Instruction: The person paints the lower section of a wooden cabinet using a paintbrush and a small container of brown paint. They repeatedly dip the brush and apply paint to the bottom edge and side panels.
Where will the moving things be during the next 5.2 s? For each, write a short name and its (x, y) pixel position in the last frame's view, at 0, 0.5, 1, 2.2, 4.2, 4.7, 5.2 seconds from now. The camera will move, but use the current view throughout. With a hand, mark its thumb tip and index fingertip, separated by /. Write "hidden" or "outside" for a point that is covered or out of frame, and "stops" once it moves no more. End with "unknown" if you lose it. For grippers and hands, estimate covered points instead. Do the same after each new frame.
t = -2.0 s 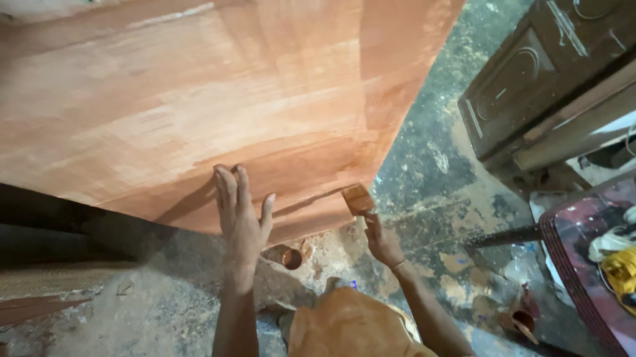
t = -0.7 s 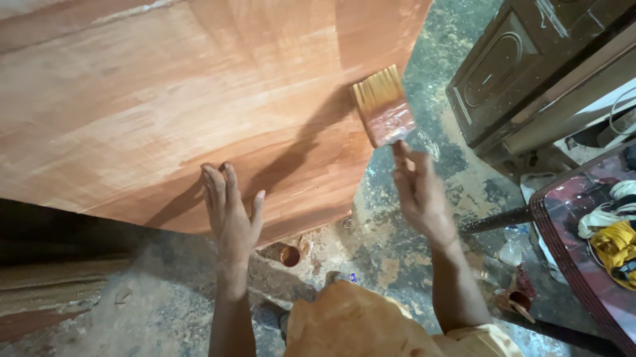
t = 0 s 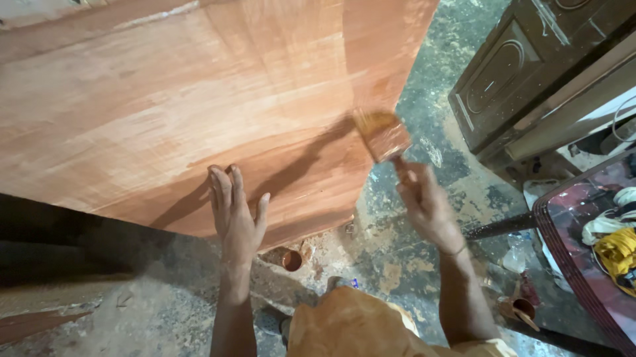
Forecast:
wide flat paintbrush: (388, 145) (362, 205) (369, 136) hidden hidden hidden hidden
left hand: (268, 194)/(232, 165) (269, 193)/(233, 165) (269, 196)/(234, 168) (255, 283)/(228, 265) (300, 318)/(282, 315) (298, 318)/(279, 315) (297, 322)/(279, 320)
right hand: (406, 190)/(412, 176) (366, 222)/(367, 208) (376, 188)/(381, 169) (368, 280)/(365, 265) unknown

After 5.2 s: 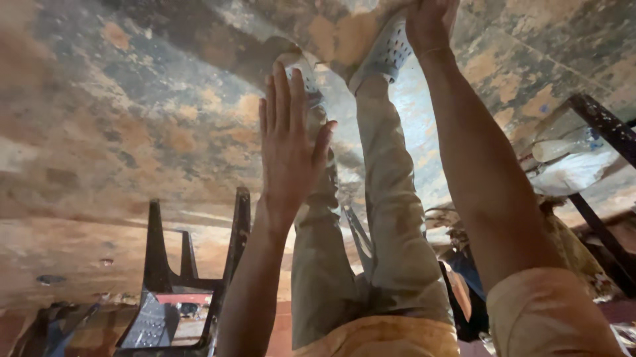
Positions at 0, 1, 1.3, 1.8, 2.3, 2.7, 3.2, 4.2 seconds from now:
left hand: (334, 121)/(293, 73) (328, 76)/outside unknown

